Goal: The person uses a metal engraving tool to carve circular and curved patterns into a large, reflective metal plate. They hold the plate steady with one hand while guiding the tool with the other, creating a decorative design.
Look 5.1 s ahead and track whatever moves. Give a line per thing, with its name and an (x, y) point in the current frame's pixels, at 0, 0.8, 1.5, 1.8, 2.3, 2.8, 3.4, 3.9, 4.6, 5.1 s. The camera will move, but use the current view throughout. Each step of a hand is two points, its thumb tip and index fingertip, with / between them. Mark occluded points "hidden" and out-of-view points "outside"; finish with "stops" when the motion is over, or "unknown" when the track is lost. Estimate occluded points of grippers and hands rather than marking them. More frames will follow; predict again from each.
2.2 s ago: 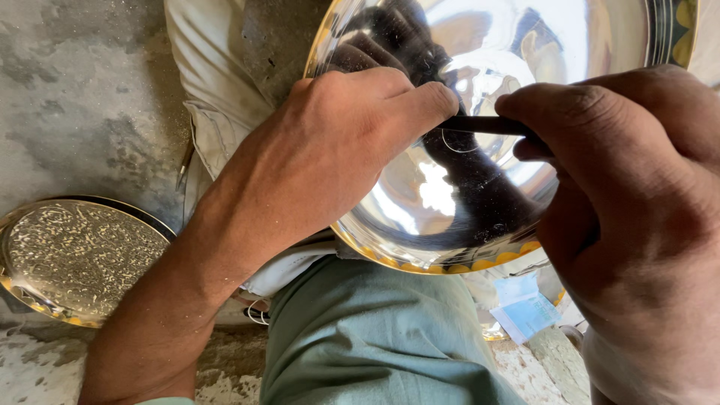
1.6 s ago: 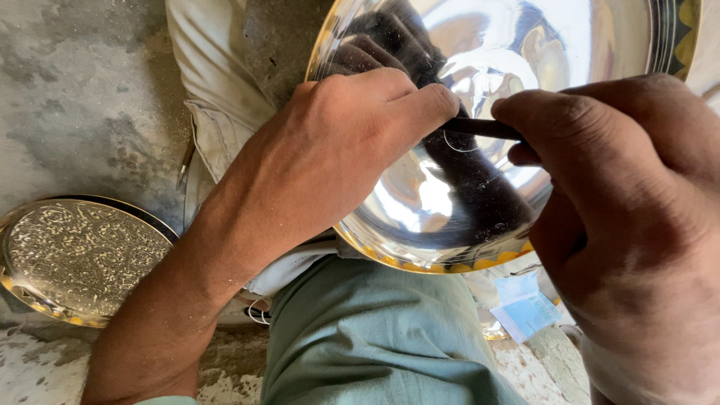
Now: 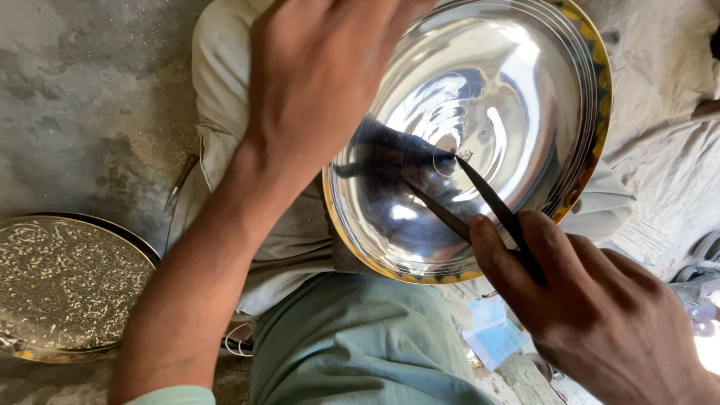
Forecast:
large shiny metal plate with gold rim: (464, 135) (472, 133) (485, 141) (468, 142) (474, 142) (483, 140) (472, 120) (469, 118) (465, 117) (459, 121)
dark metal engraving divider: (504, 223) (564, 184) (494, 149) (485, 195) (578, 218) (551, 154) (489, 111) (486, 106) (474, 97) (468, 103)
left hand: (413, 10)/outside (491, 149)/(517, 150) (469, 177)/(469, 145) (452, 205)/(465, 182) (395, 65)/(373, 24) (401, 131)/(417, 101) (416, 114)/(426, 90) (417, 113)/(429, 88) (349, 75)/(360, 55) (348, 82)/(364, 66)
right hand: (528, 271)/(488, 222) (576, 216)/(533, 186) (485, 199)/(478, 178) (471, 268)/(485, 249) (630, 275)/(628, 229) (689, 146)/(617, 145) (576, 95)/(526, 120) (569, 92)/(522, 115) (542, 81)/(520, 116) (533, 81)/(511, 123)

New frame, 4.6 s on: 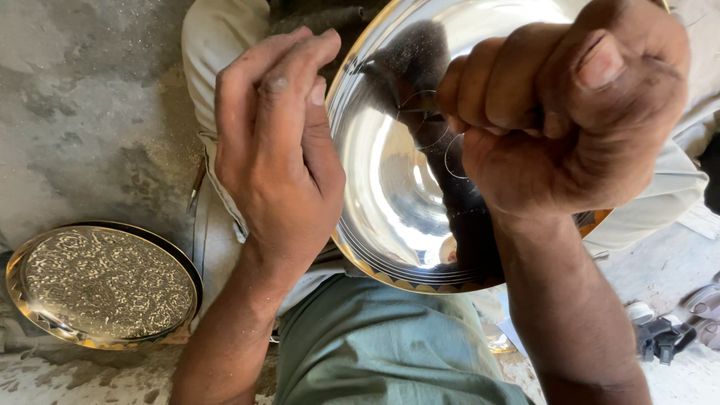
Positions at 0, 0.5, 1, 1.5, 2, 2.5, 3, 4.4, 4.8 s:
large shiny metal plate with gold rim: (484, 118) (476, 124) (477, 125) (490, 136) (502, 164) (528, 196) (476, 130) (496, 125) (488, 116)
dark metal engraving divider: (495, 96) (486, 102) (495, 106) (566, 171) outside (598, 290) outside (543, 273) (540, 268)
left hand: (318, 75)/(329, 45) (319, 84)/(336, 60) (321, 87)/(334, 56) (347, 107)/(321, 54) (352, 240)/(320, 186) (420, 98)/(402, 95) (376, 279)/(364, 267) (482, 230)/(509, 156) (477, 227)/(502, 153)
right hand: (610, 69)/(568, 116) (593, 69)/(554, 124) (626, 87)/(550, 100) outside/(669, 149) outside (615, 295)/(593, 268) outside (524, 291)/(559, 240) (521, 288)/(557, 234)

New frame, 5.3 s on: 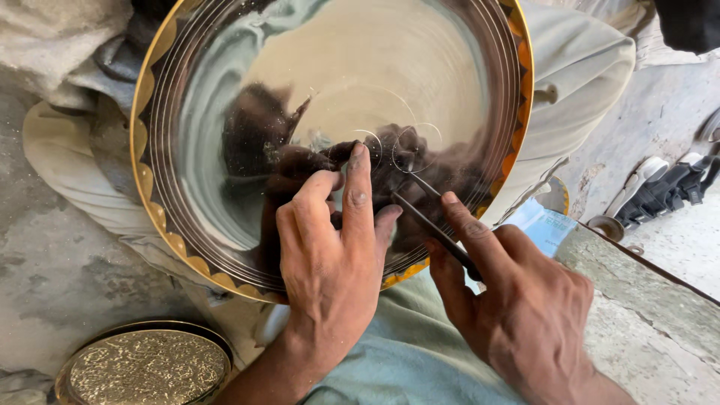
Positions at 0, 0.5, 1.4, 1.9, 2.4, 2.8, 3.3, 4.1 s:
large shiny metal plate with gold rim: (332, 118) (326, 119) (332, 122) (328, 123) (328, 136) (322, 141) (309, 166) (315, 171)
dark metal engraving divider: (446, 228) (440, 226) (409, 256) (400, 253) (390, 250) (384, 255) (449, 207) (428, 198)
left hand: (390, 214)/(359, 148) (381, 225)/(357, 154) (363, 229)/(350, 155) (362, 227)/(350, 154) (317, 221)/(275, 170) (212, 178)/(129, 141) (214, 178)/(128, 144) (218, 176)/(122, 143)
right hand: (436, 253)/(449, 196) (439, 257)/(444, 201) (398, 282)/(423, 226) (390, 284)/(414, 231) (406, 275)/(394, 221) (377, 271)/(366, 243) (467, 216)/(451, 215) (436, 218)/(390, 190)

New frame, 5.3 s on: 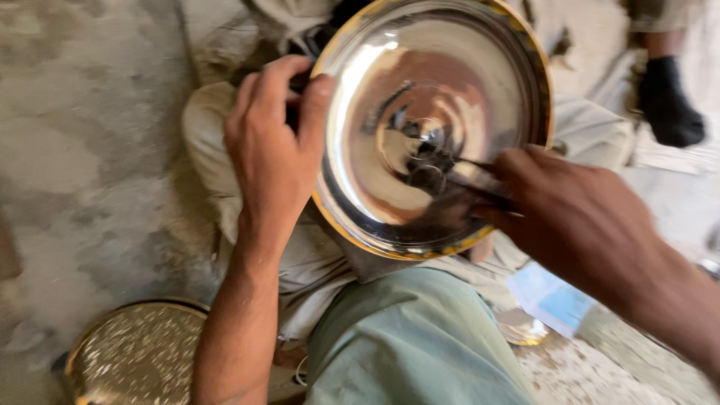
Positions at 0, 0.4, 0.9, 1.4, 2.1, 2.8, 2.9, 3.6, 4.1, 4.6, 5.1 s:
large shiny metal plate with gold rim: (428, 124) (437, 110) (422, 110) (412, 108) (409, 105) (408, 107) (408, 108) (407, 105) (405, 107) (408, 94) (402, 96)
dark metal engraving divider: (501, 189) (576, 122) (540, 153) (501, 180) (494, 184) (482, 209) (481, 213) (475, 208) (466, 212) (442, 199) (487, 175)
left hand: (320, 82)/(304, 67) (326, 185)/(307, 164) (451, 198)/(421, 149) (451, 174)/(422, 113) (451, 167)/(419, 117) (436, 191)/(418, 116) (437, 191)/(419, 116) (433, 190)/(416, 113) (430, 191)/(414, 118) (320, 108)/(293, 69) (325, 104)/(297, 67)
right hand: (479, 213)/(507, 187) (538, 122)/(575, 119) (534, 175)/(545, 131) (495, 199)/(505, 161) (485, 204)/(495, 159) (476, 228)/(488, 182) (475, 235)/(488, 188) (468, 229)/(481, 185) (460, 238)/(475, 194) (447, 214)/(440, 191) (516, 187)/(486, 184)

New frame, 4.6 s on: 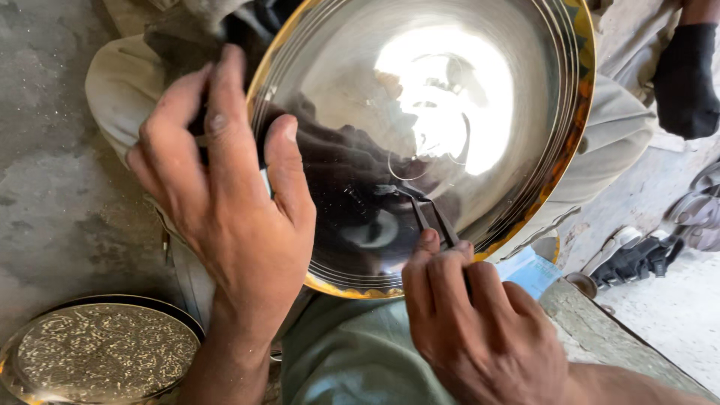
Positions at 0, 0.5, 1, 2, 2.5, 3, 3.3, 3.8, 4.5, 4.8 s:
large shiny metal plate with gold rim: (419, 121) (410, 130) (393, 152) (404, 147) (417, 148) (419, 127) (411, 122) (397, 106) stops
dark metal engraving divider: (446, 247) (499, 205) (478, 220) (476, 205) (481, 225) (570, 225) (529, 223) (500, 207) (492, 210) (478, 241)
left hand: (283, 131)/(234, 73) (292, 116)/(243, 68) (275, 105)/(224, 55) (290, 138)/(243, 80) (247, 125)/(237, 72) (349, 273)/(305, 246) (443, 221)/(415, 158) (442, 196)/(417, 128) (431, 206)/(413, 127) (415, 210)/(409, 127)
right hand: (449, 268)/(443, 238) (533, 225)/(497, 218) (466, 253)/(431, 223) (443, 212)/(467, 212) (490, 245)/(482, 194) (538, 230)/(580, 186) (521, 246)/(547, 192) (495, 225)/(515, 177) (490, 237)/(504, 183) (463, 258)/(490, 205)

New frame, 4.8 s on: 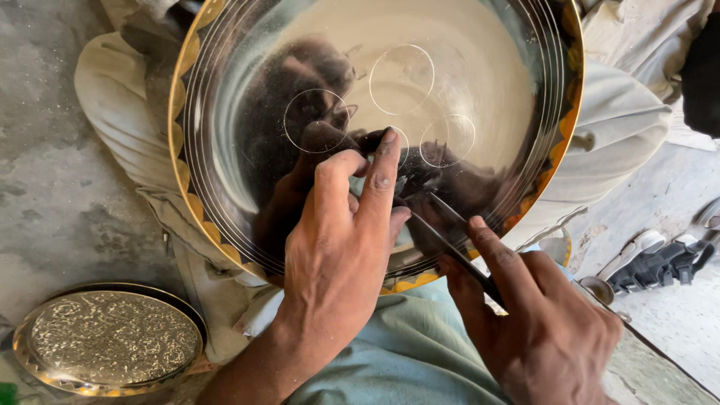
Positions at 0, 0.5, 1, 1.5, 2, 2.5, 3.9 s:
large shiny metal plate with gold rim: (377, 107) (371, 106) (370, 104) (369, 104) (355, 111) (344, 125) (343, 147)
dark metal engraving divider: (467, 251) (451, 248) (443, 245) (442, 245) (422, 240) (483, 227) (448, 221)
left hand: (402, 217)/(391, 133) (397, 217)/(384, 132) (398, 226)/(382, 131) (397, 220)/(378, 138) (219, 163)/(147, 117) (229, 150)/(169, 99) (231, 155)/(169, 110)
right hand: (452, 268)/(480, 215) (437, 269)/(469, 218) (427, 267)/(462, 221) (423, 273)/(461, 224) (419, 260)/(435, 223) (501, 256)/(478, 247) (458, 245)/(459, 211)

